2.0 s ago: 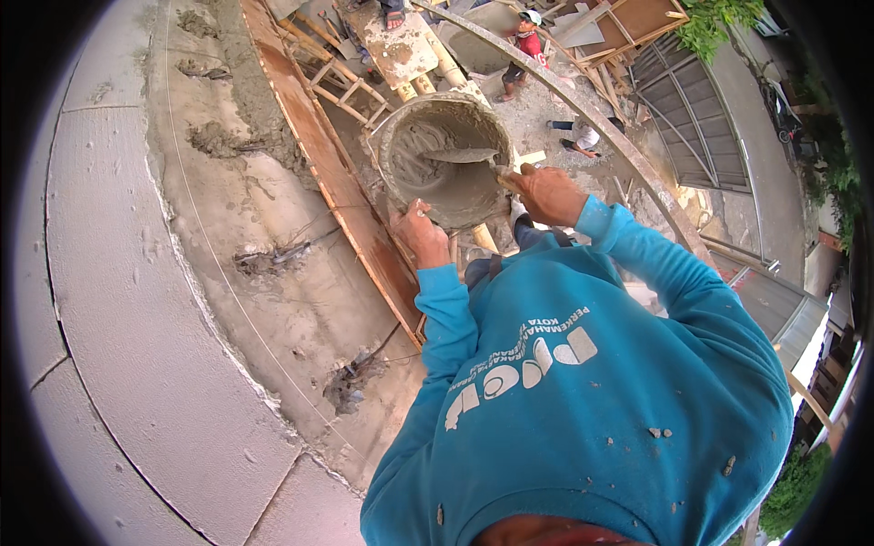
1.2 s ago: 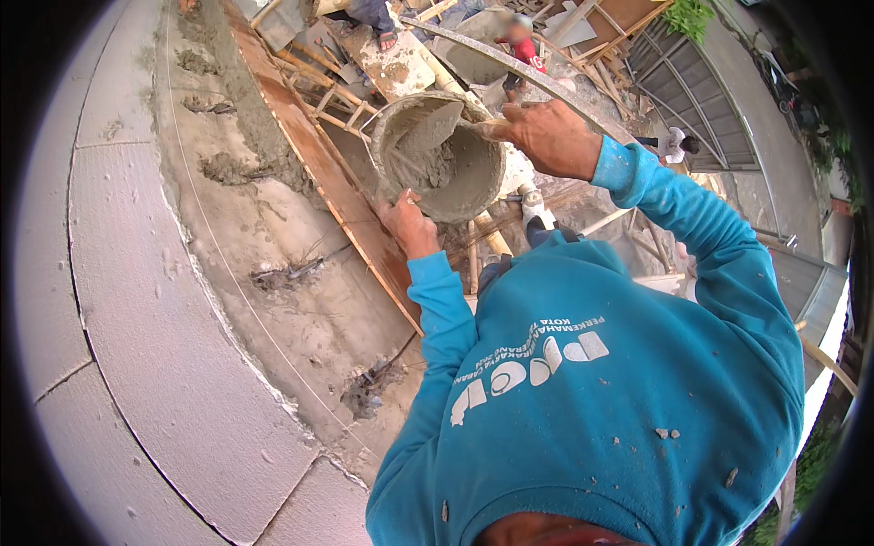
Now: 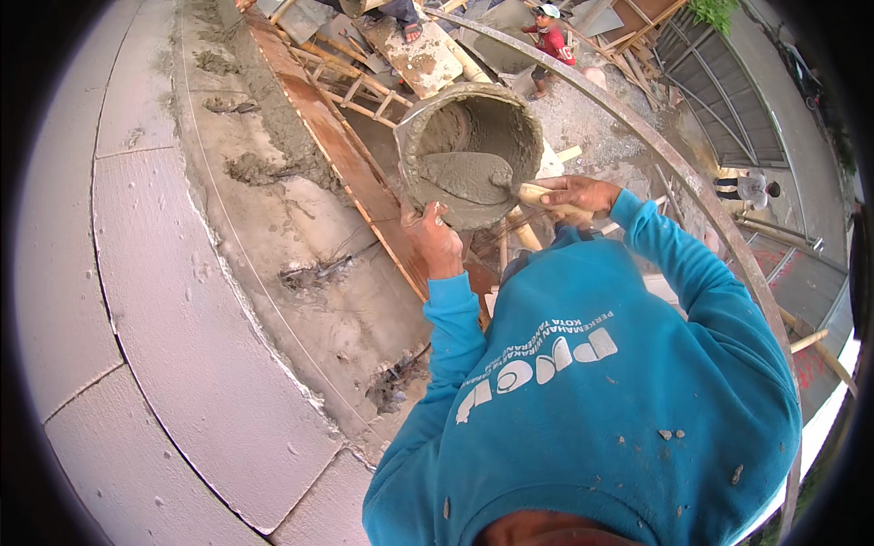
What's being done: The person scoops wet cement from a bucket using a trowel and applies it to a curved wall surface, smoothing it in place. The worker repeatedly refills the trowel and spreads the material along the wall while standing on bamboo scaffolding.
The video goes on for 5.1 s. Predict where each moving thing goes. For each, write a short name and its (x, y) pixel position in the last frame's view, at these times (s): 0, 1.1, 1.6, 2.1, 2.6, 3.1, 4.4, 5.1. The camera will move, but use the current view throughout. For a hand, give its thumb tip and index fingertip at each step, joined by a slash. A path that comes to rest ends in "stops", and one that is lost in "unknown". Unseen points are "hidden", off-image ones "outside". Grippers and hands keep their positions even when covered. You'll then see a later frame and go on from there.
steel trowel with wooden handle: (497, 183) (362, 148) (603, 185) (621, 218) (626, 209) (625, 168) (716, 167) (703, 119)
cement-coated bucket with wire handle: (468, 154) (490, 186) (517, 194) (496, 201) (421, 169) hidden hidden hidden
left hand: (433, 199)/(410, 178) (483, 202)/(482, 197) (512, 210)/(506, 212) (492, 222)/(488, 219) (420, 180)/(421, 188) (485, 231)/(480, 231) (472, 241)/(469, 235) (556, 341)/(558, 342)
right hand: (544, 203)/(526, 193) (401, 204)/(396, 160) (605, 250)/(614, 211) (622, 259)/(630, 232) (631, 250)/(636, 225) (625, 213)/(638, 193) (707, 200)/(720, 186) (705, 176)/(711, 163)

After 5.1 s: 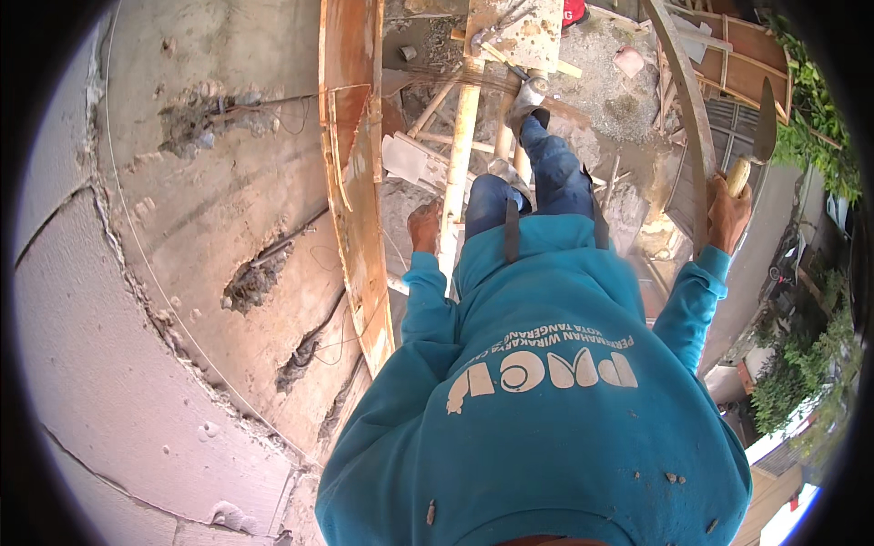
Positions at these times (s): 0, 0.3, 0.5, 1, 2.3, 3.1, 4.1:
steel trowel with wooden handle: (758, 143) (768, 155) (765, 152) (765, 149) hidden (508, 120) (515, 126)
left hand: (438, 207)/(438, 209) (464, 283)/(451, 270) (468, 287)/(455, 278) (468, 280)/(464, 270) (460, 249)/(459, 246) (441, 220)/(439, 218) (404, 129)/(406, 118)
right hand: (720, 178)/(730, 178) (726, 174)/(737, 178) (728, 179)/(739, 180) (729, 177)/(740, 175) (577, 144)/(590, 122) (509, 146)/(514, 129) (516, 154)/(522, 137)

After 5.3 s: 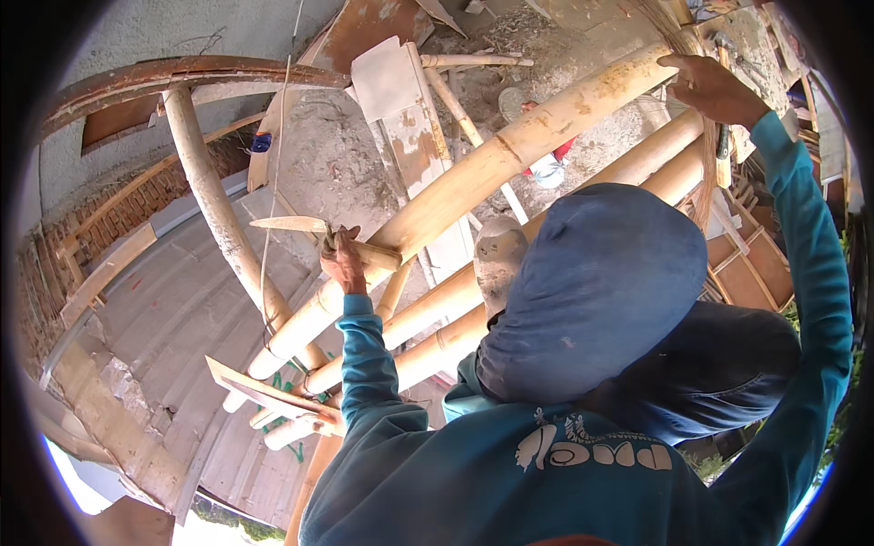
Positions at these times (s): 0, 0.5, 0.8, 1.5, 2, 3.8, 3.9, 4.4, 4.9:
steel trowel with wooden handle: (322, 235) (330, 250) (332, 251) (328, 253) (330, 263) (324, 275) (327, 266) stops
cement-coated bucket with wire handle: (513, 105) (513, 105) (513, 105) (513, 105) (513, 105) outside outside (698, 187) (694, 194)
left hand: (338, 231)/(351, 229) (341, 243)/(348, 244) (356, 251)/(350, 246) (351, 253)/(358, 250) (348, 265)/(347, 263) (335, 276)/(336, 273) (337, 268)/(344, 267) (336, 262)/(352, 263) (340, 262)/(341, 261)
right hand: (670, 90)/(662, 61) (504, 67)/(503, 51) (512, 69)/(510, 57) (517, 104)/(518, 99) (517, 88)/(507, 83) outside outside/(742, 23) (770, 208)/(774, 234) (757, 235)/(755, 241)

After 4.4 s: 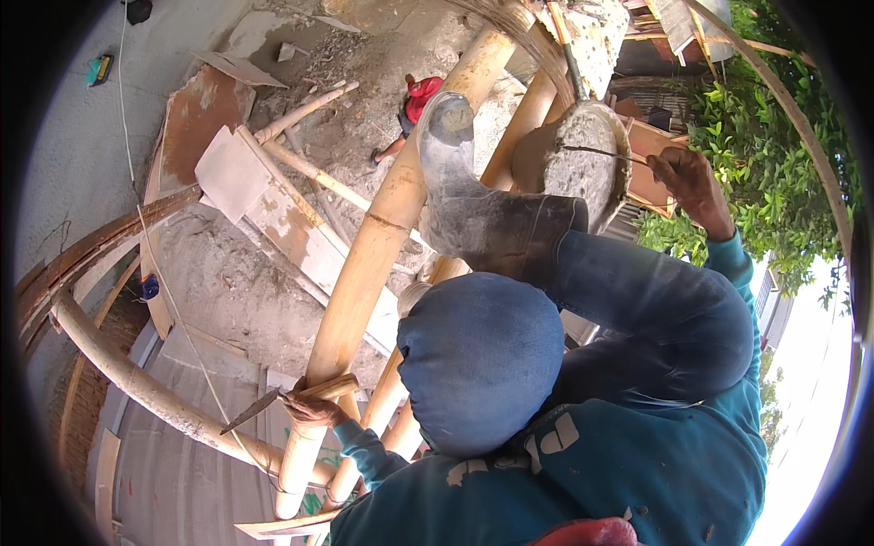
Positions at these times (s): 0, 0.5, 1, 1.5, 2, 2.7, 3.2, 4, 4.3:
steel trowel with wooden handle: (283, 397) (280, 392) (274, 399) (241, 349) (194, 248) (660, 201) (617, 187) (561, 215) (551, 230)
cement-coated bucket with wire handle: (576, 164) (573, 165) (564, 175) (574, 181) (621, 189) stops
left hand: (288, 395)/(299, 384) (289, 391)/(288, 386) (281, 389)/(282, 386) (265, 376)/(256, 378) (193, 239)/(161, 223) (554, 82)/(520, 79) (527, 106)/(502, 98) (546, 144)/(505, 144) (517, 151)/(472, 162)
right hand: (658, 159)/(667, 176) (649, 179)/(648, 183) (629, 194)/(626, 183) (661, 138)/(668, 127) (512, 203)/(499, 141) (654, 264)/(665, 245) (622, 233)/(623, 222) (554, 239)/(547, 245) (549, 263)/(544, 253)

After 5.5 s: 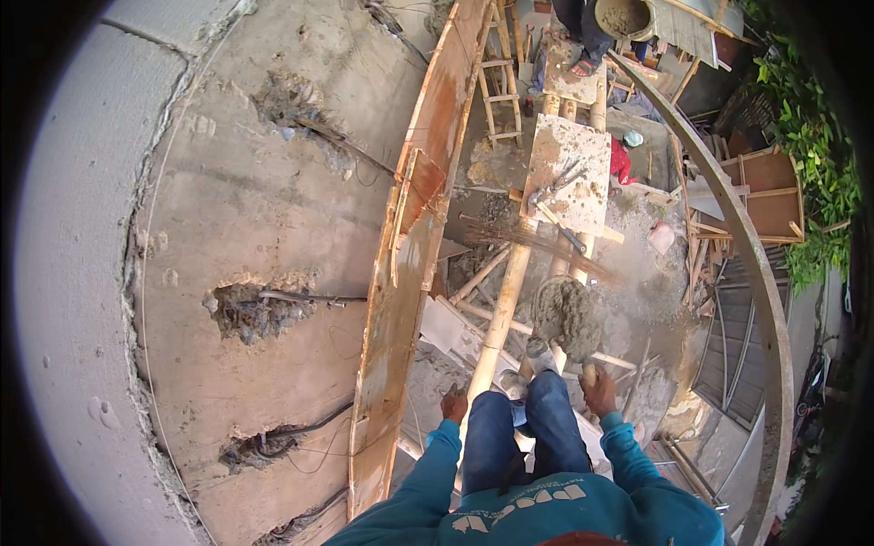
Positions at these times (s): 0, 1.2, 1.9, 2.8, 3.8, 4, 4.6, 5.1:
steel trowel with wooden handle: (574, 334) outside outside (612, 336) (599, 317) (589, 334) (578, 344) (569, 336)
left hand: (462, 388)/(454, 382) (499, 478)/(505, 474) (481, 456)/(486, 450) (511, 380)/(500, 377) (545, 317)/(541, 318) (555, 318)/(550, 316) (555, 322)/(549, 319) (526, 315)/(526, 320)
right hand: (581, 379)/(591, 368) (465, 10)/(466, 6) outside (627, 366)/(627, 352) (616, 346)/(616, 337) (592, 344)/(597, 340) (576, 356)/(581, 350) (573, 360)/(578, 351)

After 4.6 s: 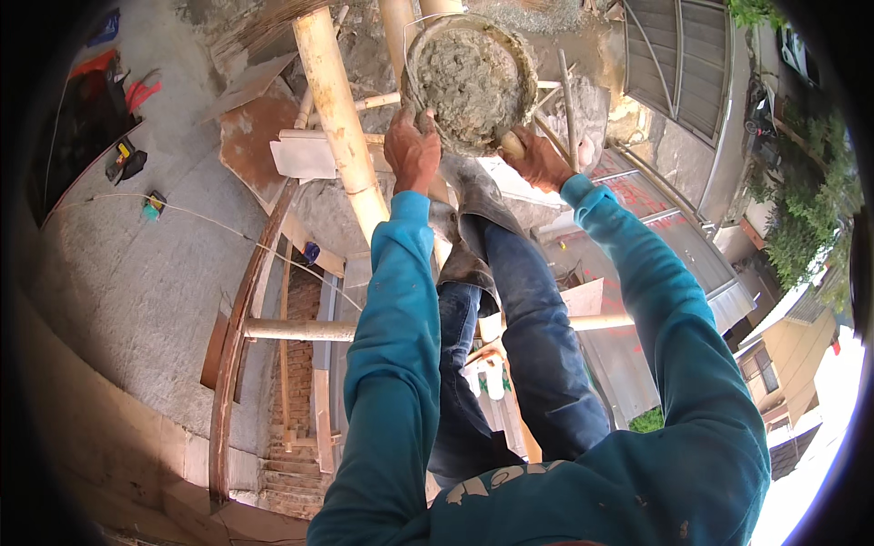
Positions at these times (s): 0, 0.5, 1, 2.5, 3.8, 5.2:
steel trowel with wooden handle: (497, 126) (473, 121) (526, 182) hidden (435, 120) (585, 231)
cement-coated bucket with wire handle: (470, 82) (470, 82) (470, 82) (470, 82) (470, 82) (459, 217)
left hand: (432, 109)/(418, 107) (373, 121)/(380, 123) (419, 281)/(409, 264) (434, 364)/(432, 345) (363, 116)/(378, 115) (439, 273)/(354, 234)
right hand: (503, 151)/(505, 132) (503, 164)/(503, 140) (567, 326)/(562, 272) unknown

